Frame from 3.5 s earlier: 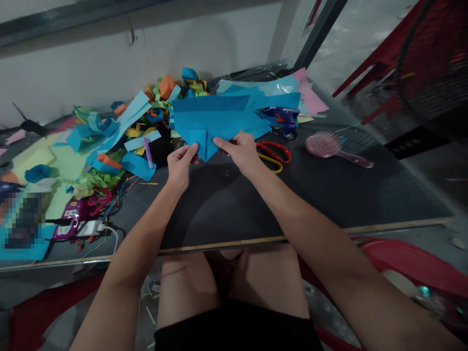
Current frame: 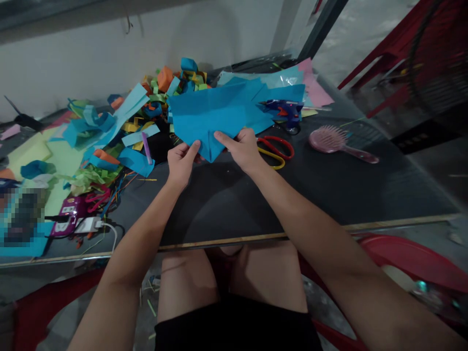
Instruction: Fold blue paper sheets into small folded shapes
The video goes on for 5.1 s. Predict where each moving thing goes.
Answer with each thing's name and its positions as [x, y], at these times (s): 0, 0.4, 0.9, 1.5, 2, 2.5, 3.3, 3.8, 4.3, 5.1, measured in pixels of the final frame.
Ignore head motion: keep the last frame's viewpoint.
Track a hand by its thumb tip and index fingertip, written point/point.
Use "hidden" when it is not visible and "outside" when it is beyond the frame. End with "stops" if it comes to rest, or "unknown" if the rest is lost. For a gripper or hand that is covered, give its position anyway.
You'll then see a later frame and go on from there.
left hand: [202, 138]/[198, 156] [202, 138]/[197, 155] [204, 140]/[195, 156] [203, 140]/[191, 160] [202, 138]/[191, 158] [205, 140]/[193, 158] [203, 138]/[194, 158] [201, 139]/[194, 159] [205, 141]/[197, 161] [196, 133]/[195, 147]

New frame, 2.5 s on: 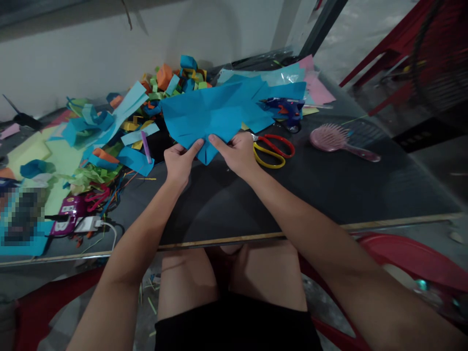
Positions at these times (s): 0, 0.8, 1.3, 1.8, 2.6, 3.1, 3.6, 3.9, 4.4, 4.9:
folded blue paper sheet: [203, 116] [203, 116] [203, 116] [208, 119] [216, 115] [217, 115] [218, 114] stops
left hand: [204, 139]/[192, 157] [202, 136]/[193, 157] [201, 138]/[194, 158] [205, 140]/[197, 160] [195, 132]/[194, 146] [188, 129]/[189, 136] stops

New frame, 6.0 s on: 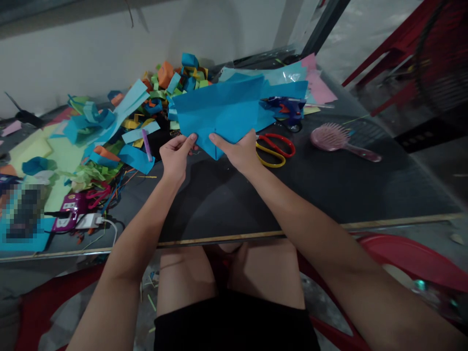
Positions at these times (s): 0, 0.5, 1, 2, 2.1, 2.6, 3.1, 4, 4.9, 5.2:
left hand: [198, 133]/[194, 145] [197, 133]/[194, 144] [197, 132]/[193, 145] [190, 127]/[191, 136] [190, 127]/[190, 136] [189, 127]/[187, 137] [189, 126]/[192, 143] [220, 150]/[213, 161] [222, 146]/[216, 157] [225, 152]/[220, 157]
right hand: [210, 135]/[217, 127] [209, 136]/[219, 116] [210, 135]/[217, 118] [213, 134]/[218, 121] [212, 134]/[218, 120] [209, 136]/[215, 121] [212, 135]/[216, 117] [213, 131]/[217, 124] [216, 128]/[222, 123] [218, 127]/[225, 123]

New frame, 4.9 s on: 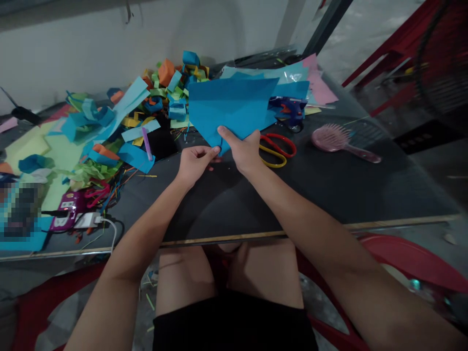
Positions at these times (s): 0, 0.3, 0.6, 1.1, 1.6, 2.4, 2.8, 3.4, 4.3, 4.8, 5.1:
right hand: [218, 126]/[224, 122] [219, 126]/[226, 122] [219, 126]/[226, 123] [219, 125]/[223, 123] [219, 125]/[223, 120] [221, 125]/[225, 116] [205, 140]/[216, 140] [211, 132]/[217, 120] [216, 129]/[221, 108] stops

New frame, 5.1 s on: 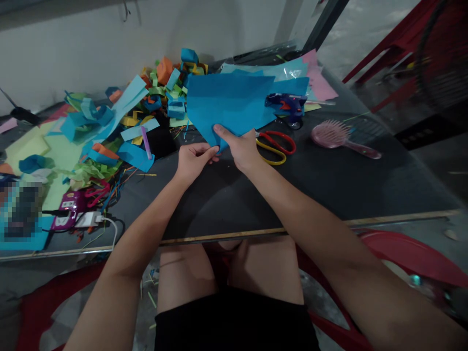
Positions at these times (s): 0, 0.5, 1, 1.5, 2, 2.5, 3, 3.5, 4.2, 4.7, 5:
folded blue paper sheet: [224, 105] [216, 113] [220, 109] [220, 109] [224, 107] [217, 113] [218, 113] [219, 111] [219, 111] [215, 105] [219, 106]
left hand: [223, 146]/[217, 154] [206, 135]/[195, 151] [210, 137]/[201, 149] [210, 137]/[204, 149] [202, 134]/[201, 141] [194, 137]/[194, 149] [190, 129]/[192, 145] [187, 127]/[187, 134] [198, 130]/[195, 144] [192, 129]/[193, 141] [196, 132]/[196, 142]
right hand: [215, 127]/[219, 108] [206, 136]/[214, 111] [210, 131]/[216, 109] [212, 131]/[215, 108] [214, 128]/[224, 101] [209, 136]/[218, 105] [209, 136]/[218, 106] [210, 136]/[218, 108] [211, 135]/[218, 123] [202, 142]/[209, 144] [201, 142]/[207, 141]

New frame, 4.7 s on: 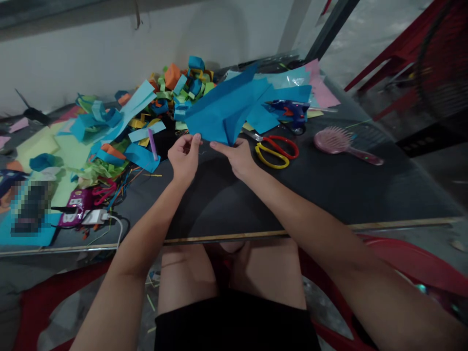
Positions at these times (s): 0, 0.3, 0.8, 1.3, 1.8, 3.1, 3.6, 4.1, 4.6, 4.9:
folded blue paper sheet: [222, 109] [226, 110] [215, 103] [199, 99] [215, 113] [212, 119] [213, 119] [217, 114] stops
left hand: [199, 132]/[199, 142] [203, 134]/[202, 144] [198, 130]/[198, 142] [177, 125]/[180, 138] [207, 137]/[200, 149] [216, 141]/[205, 153] [214, 140]/[207, 155] [223, 151]/[218, 157] [226, 153]/[221, 157] [227, 157]/[220, 159]
right hand: [208, 144]/[215, 146] [208, 144]/[212, 144] [213, 140]/[219, 144] [214, 142]/[216, 138] [212, 137]/[215, 147] [214, 134]/[222, 149] [215, 134]/[225, 153] [218, 129]/[229, 149] [219, 129]/[228, 148] [222, 127]/[229, 146]

